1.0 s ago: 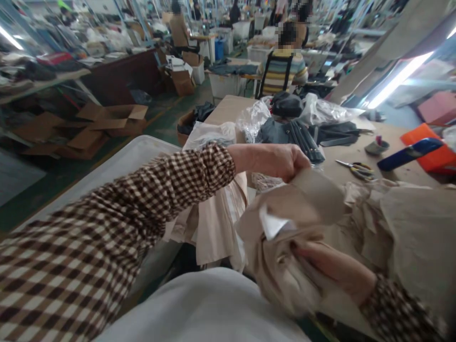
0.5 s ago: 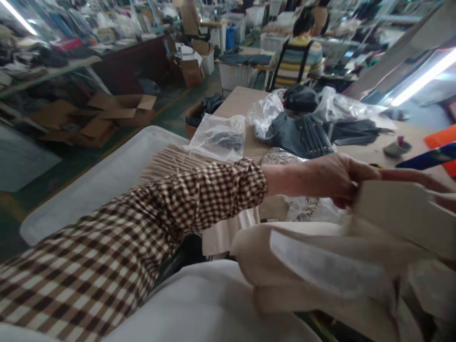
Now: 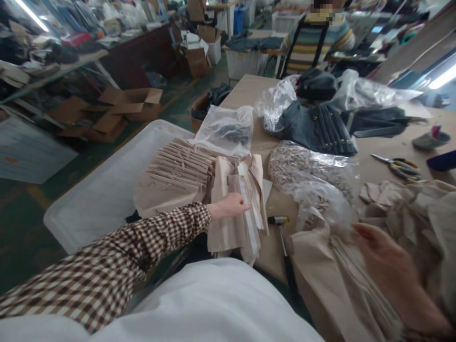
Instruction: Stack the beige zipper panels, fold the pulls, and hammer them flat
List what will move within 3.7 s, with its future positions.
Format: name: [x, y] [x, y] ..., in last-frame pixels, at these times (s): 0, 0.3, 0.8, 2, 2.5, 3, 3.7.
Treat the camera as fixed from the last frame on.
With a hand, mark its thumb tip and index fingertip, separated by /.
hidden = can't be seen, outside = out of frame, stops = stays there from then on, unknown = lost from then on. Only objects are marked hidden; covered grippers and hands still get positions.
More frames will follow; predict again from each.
beige zipper panel: [237, 211] [237, 209] [238, 198] [300, 281] [357, 262] [356, 268] [355, 274]
beige zipper panel: hidden hidden hidden [227, 216] [227, 216] [237, 202] [275, 188]
left hand: [247, 204]/[242, 209] [245, 208]/[249, 210] [255, 192]/[246, 193] [267, 183]/[267, 187] [366, 207]/[386, 211] [244, 203]/[249, 203] [288, 175]/[286, 175]

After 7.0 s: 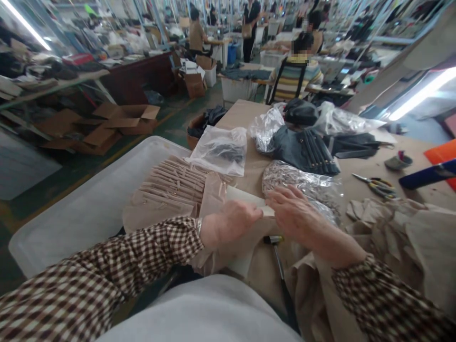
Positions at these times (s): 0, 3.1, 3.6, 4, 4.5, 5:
beige zipper panel: [239, 233] [340, 278] stops
small stack of beige panels: hidden [213, 229] [220, 218] [242, 223] [248, 229] [255, 274]
left hand: [252, 219]/[257, 224] [217, 217]/[215, 213] [209, 200]/[207, 193] [234, 210]/[235, 202] [254, 224]/[255, 225] [265, 210]/[265, 214]
right hand: [275, 210]/[263, 205] [260, 237]/[258, 237] [238, 213]/[238, 217] [241, 236]/[234, 236] [280, 224]/[278, 223] [276, 221]/[273, 222]

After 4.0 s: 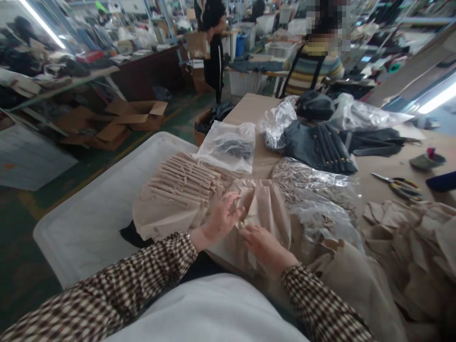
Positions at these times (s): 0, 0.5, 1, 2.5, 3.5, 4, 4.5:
small stack of beige panels: [253, 223] [258, 229] [266, 278] [266, 278] [266, 278] [266, 278] [262, 255]
beige zipper panel: hidden hidden [276, 224] [268, 230] hidden hidden [363, 319]
left hand: [243, 208]/[243, 200] [262, 223]/[263, 223] [274, 209]/[274, 212] [288, 224]/[289, 214] unknown
right hand: [248, 234]/[241, 234] [289, 223]/[287, 222] [286, 220]/[283, 222] [289, 219]/[302, 209] unknown

